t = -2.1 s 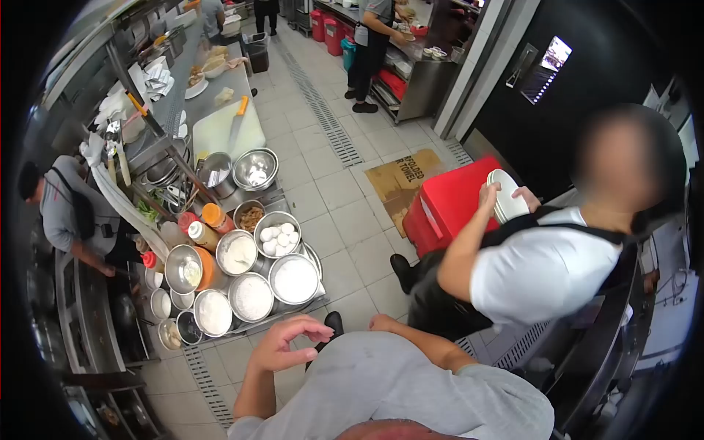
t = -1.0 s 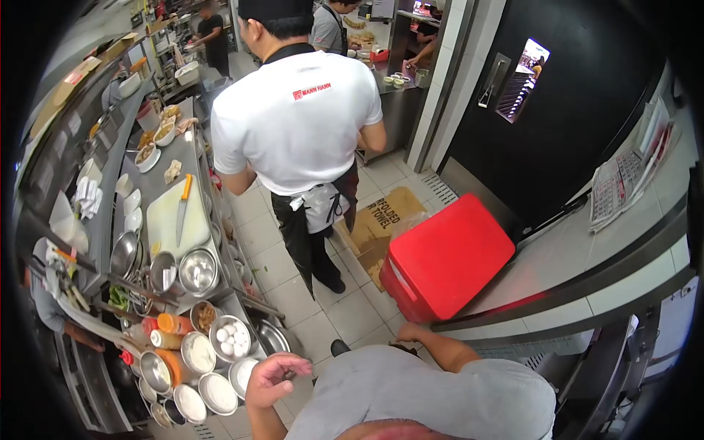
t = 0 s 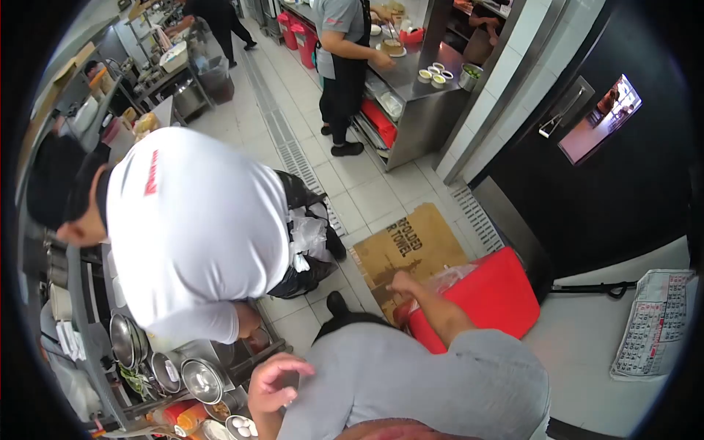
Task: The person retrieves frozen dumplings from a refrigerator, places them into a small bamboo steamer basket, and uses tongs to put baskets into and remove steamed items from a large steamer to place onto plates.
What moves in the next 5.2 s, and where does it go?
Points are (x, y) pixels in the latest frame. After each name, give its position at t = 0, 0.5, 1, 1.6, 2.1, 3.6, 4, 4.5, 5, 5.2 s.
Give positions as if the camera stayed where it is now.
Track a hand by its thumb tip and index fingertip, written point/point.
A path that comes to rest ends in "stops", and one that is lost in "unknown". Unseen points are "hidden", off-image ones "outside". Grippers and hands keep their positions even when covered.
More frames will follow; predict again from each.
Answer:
left hand: (295, 393)/(304, 367) (296, 281)/(309, 259) (381, 139)/(382, 141) (355, 98)/(360, 103) (337, 84)/(340, 89) (236, 72)/(241, 77) (235, 59)/(233, 61) (193, 81)/(189, 86) (161, 127)/(157, 136) (163, 133)/(163, 142)
right hand: (387, 289)/(397, 283) (393, 253)/(403, 254) (406, 194)/(415, 195) (394, 155)/(394, 155) (384, 76)/(385, 69) (297, 125)/(300, 125) (291, 124)/(299, 125) (214, 117)/(212, 118) (153, 184)/(144, 193) (157, 221)/(152, 230)

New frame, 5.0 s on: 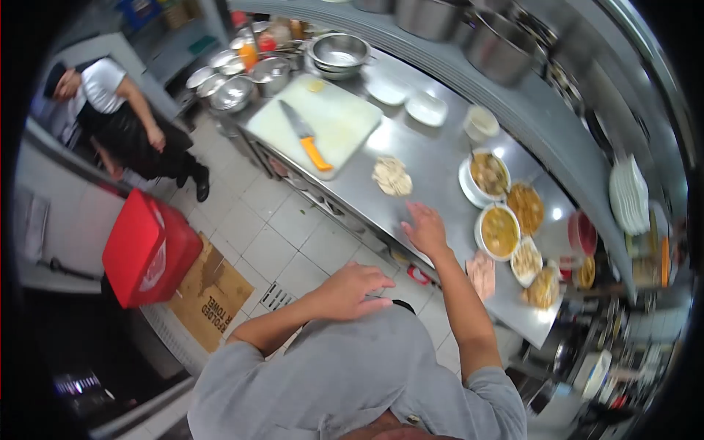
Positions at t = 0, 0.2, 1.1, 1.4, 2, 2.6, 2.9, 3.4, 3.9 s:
cream wiping cloth: (392, 176) (386, 170) (383, 245) (381, 167) (389, 167) stops
left hand: (385, 305)/(390, 287) (360, 297)/(358, 282) (350, 327)/(336, 314) (261, 332)/(256, 321) (193, 197)/(193, 178) outside outside outside outside
right hand: (406, 224)/(410, 203) (383, 190)/(382, 175) (385, 237)/(378, 234) (386, 191)/(379, 179) (371, 298)/(380, 305) (348, 189)/(351, 185) (320, 190)/(327, 191) (281, 186)/(289, 189) (300, 198)/(305, 197)

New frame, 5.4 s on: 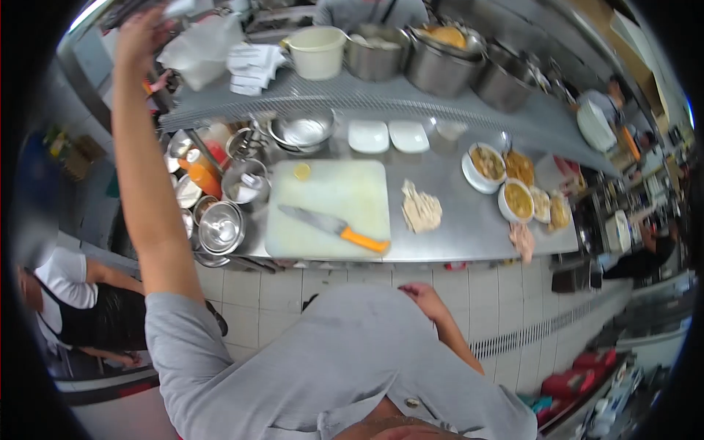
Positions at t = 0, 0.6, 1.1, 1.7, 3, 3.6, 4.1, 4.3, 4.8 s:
white square plate: hidden hidden (610, 123) (593, 121) (412, 202) stops
left hand: (161, 6)/(162, 5) (290, 223)/(290, 218) (300, 267)/(298, 258) (352, 298)/(347, 294) (339, 303)/(333, 292) (300, 308)/(301, 294) (235, 335)/(237, 321) (240, 341)/(242, 325) (313, 369)/(317, 347)
right hand: (401, 293)/(399, 289) (419, 261)/(419, 255) (592, 130)/(600, 127) (604, 119)/(607, 117) (428, 224)/(426, 222) (404, 353)/(403, 351) (368, 374)/(368, 373) (364, 374)/(364, 370) (376, 348)/(376, 343)

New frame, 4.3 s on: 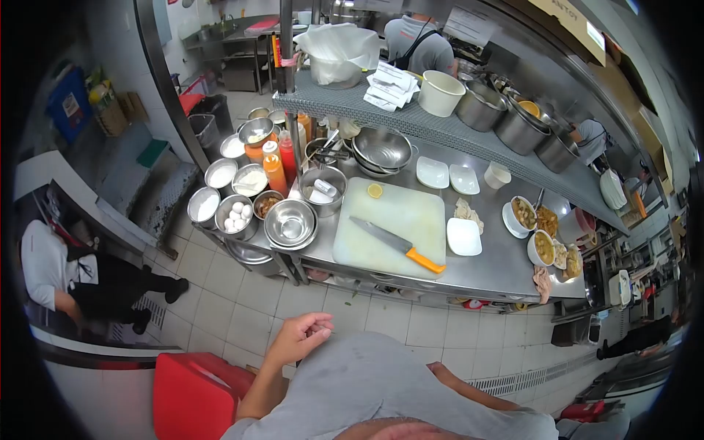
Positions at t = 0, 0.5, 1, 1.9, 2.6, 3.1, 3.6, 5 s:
left hand: (327, 333)/(330, 318) (414, 358)/(417, 338) (422, 309)/(424, 311) (414, 301)/(413, 314) (399, 148)/(403, 122) (385, 71)/(384, 55) (328, 60)/(338, 50) (395, 332)/(401, 321)
right hand: (418, 380)/(415, 378) (414, 363)/(411, 360) (445, 318)/(432, 303) (423, 271)/(414, 272) (428, 357)/(436, 354) (404, 382)/(404, 380) (403, 383)/(404, 387) (610, 158)/(601, 157)

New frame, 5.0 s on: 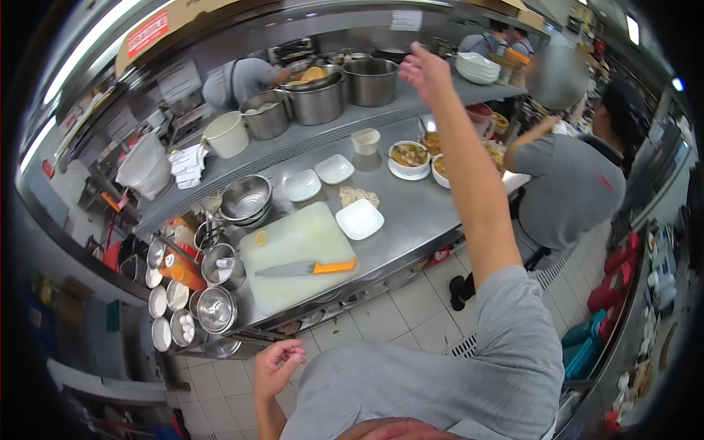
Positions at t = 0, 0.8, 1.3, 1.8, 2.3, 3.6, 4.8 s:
left hand: (299, 356)/(300, 344) (260, 365)/(262, 351) (288, 348)/(298, 342) (520, 375)/(509, 368) (554, 287)/(549, 283) (655, 142)/(660, 142) (644, 145)/(644, 150)
right hand: (412, 45)/(412, 52) (235, 49)/(241, 52) (370, 325)/(383, 331) (509, 342)/(523, 323) (560, 304)/(564, 304) (665, 166)/(664, 164) (656, 161)/(659, 165)

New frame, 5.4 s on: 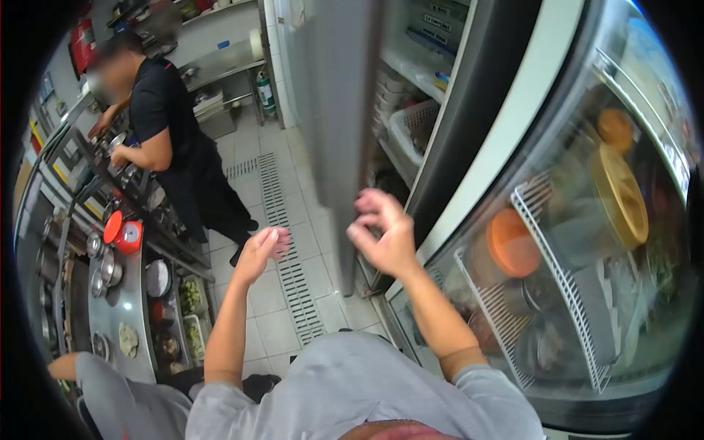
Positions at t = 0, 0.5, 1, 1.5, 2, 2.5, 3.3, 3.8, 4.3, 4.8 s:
steel refrigerator door: (339, 121) (246, 20) stops
clear container labeled Japanese siomai: hidden (444, 44) (444, 44) (445, 45) (446, 45) (417, 49) (396, 38) (386, 19) (363, 41) (369, 55)
stack of labeled food containers (wonton, roll, dumplings): (438, 19) (438, 19) (438, 19) (438, 19) (435, 6) (395, 4) (450, 11) (457, 11) outside outside
left hand: (276, 232)/(285, 234) (241, 192)/(246, 195) (271, 214)/(269, 219) (411, 39)/(418, 34) (415, 47)/(425, 46) (390, 34)/(396, 24) (360, 28)/(368, 18) (344, 4)/outside (336, 46)/(341, 19) (315, 37)/(315, 16)
right hand: (353, 227)/(363, 193) (320, 149)/(339, 118) (430, 27)/(446, 34) (447, 35)/(454, 38) (433, 33)/(447, 39) (416, 27)/(444, 24) (467, 31)/(488, 32) (459, 36)/(478, 35) (329, 54)/(342, 30) (312, 26)/(335, 23)

